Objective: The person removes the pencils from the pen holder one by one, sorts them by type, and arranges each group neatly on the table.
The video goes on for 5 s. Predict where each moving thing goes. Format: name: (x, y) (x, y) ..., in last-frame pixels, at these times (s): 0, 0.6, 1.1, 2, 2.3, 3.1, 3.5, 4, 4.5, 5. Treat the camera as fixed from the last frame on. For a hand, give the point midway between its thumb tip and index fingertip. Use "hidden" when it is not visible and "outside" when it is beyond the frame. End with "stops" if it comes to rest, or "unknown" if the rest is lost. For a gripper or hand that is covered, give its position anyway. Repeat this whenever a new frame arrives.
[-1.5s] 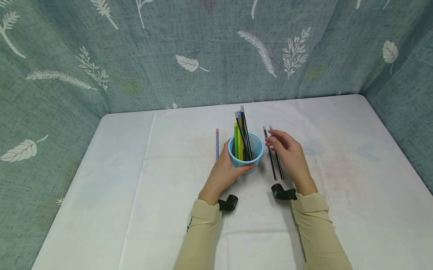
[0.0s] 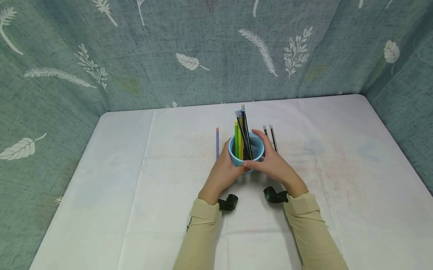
green pencil: (236, 143) (236, 143) (236, 143) (236, 143) (234, 145) (244, 148) (244, 148) (241, 147) (234, 143) (218, 133)
left hand: (235, 149) (231, 148) (225, 141) (228, 139) (226, 139) (233, 151) (232, 153) (232, 151) (227, 144) (214, 134)
right hand: (240, 145) (240, 145) (239, 147) (236, 151) (234, 152) stops

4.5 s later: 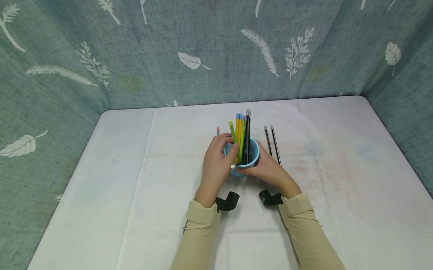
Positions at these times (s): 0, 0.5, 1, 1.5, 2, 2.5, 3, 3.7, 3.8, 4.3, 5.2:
green pencil: (235, 142) (220, 132) (215, 131) (213, 131) (211, 135) (212, 141) (213, 148) (213, 153) stops
left hand: (228, 143) (215, 132) (210, 131) (207, 131) (203, 132) (204, 140) (207, 145) (207, 150) (208, 151) (208, 150) (211, 147)

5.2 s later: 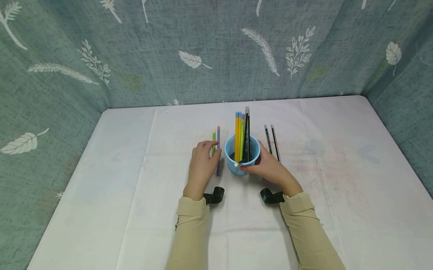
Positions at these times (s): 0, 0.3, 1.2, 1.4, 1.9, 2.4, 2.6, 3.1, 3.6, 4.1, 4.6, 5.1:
black striped pencil: (241, 162) (241, 162) (241, 162) (241, 162) (241, 162) (241, 162) (241, 162) (241, 162) (240, 158) (243, 159) (255, 144) (268, 136)
left hand: (211, 146) (212, 140) (226, 142) (228, 144) (234, 145) stops
right hand: (235, 152) (235, 152) (236, 151) (236, 151) (241, 150) (260, 142) (254, 140) (235, 150) (229, 158) (230, 160) (242, 148) (253, 135)

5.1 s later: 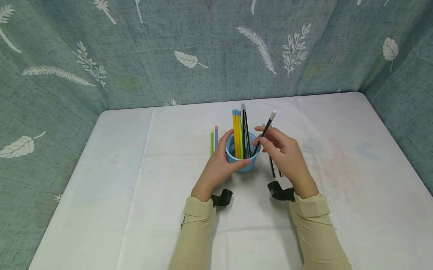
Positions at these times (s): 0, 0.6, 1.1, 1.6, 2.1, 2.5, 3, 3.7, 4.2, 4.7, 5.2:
black striped pencil: (262, 136) (290, 124) (299, 123) (303, 123) (296, 129) (292, 134) (288, 139) (285, 140) (283, 145) stops
right hand: (249, 134) (278, 118) (289, 116) (292, 116) (285, 123) (284, 126) (281, 132) (276, 136) (274, 141) (276, 143) (275, 138)

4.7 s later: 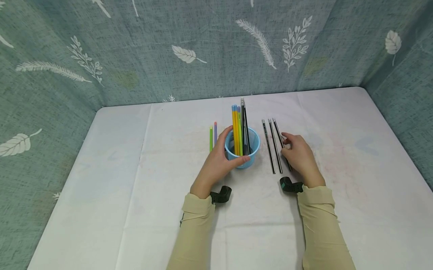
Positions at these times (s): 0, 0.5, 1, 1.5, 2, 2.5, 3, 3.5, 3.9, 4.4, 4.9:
yellow pencil with blue cap: (235, 131) (235, 131) (235, 131) (235, 131) (235, 131) (235, 131) (235, 131) (235, 131) (235, 132) (229, 135) (227, 137)
right hand: (275, 140) (275, 135) (270, 132) (256, 128) (243, 133) (241, 134) (240, 134) (238, 140) (238, 143) (236, 146) (235, 146)

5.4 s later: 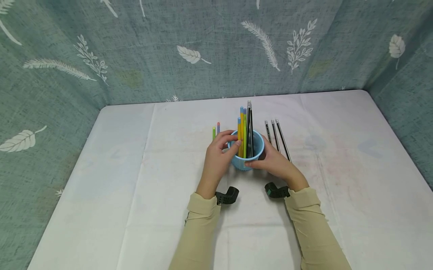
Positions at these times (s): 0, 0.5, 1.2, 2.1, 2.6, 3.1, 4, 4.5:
yellow pencil with blue cap: (239, 139) (239, 138) (228, 132) (186, 127) (198, 127) (202, 127) (199, 129) (202, 135)
left hand: (232, 139) (231, 139) (221, 132) (180, 124) (190, 123) (192, 126) (193, 133) (198, 137)

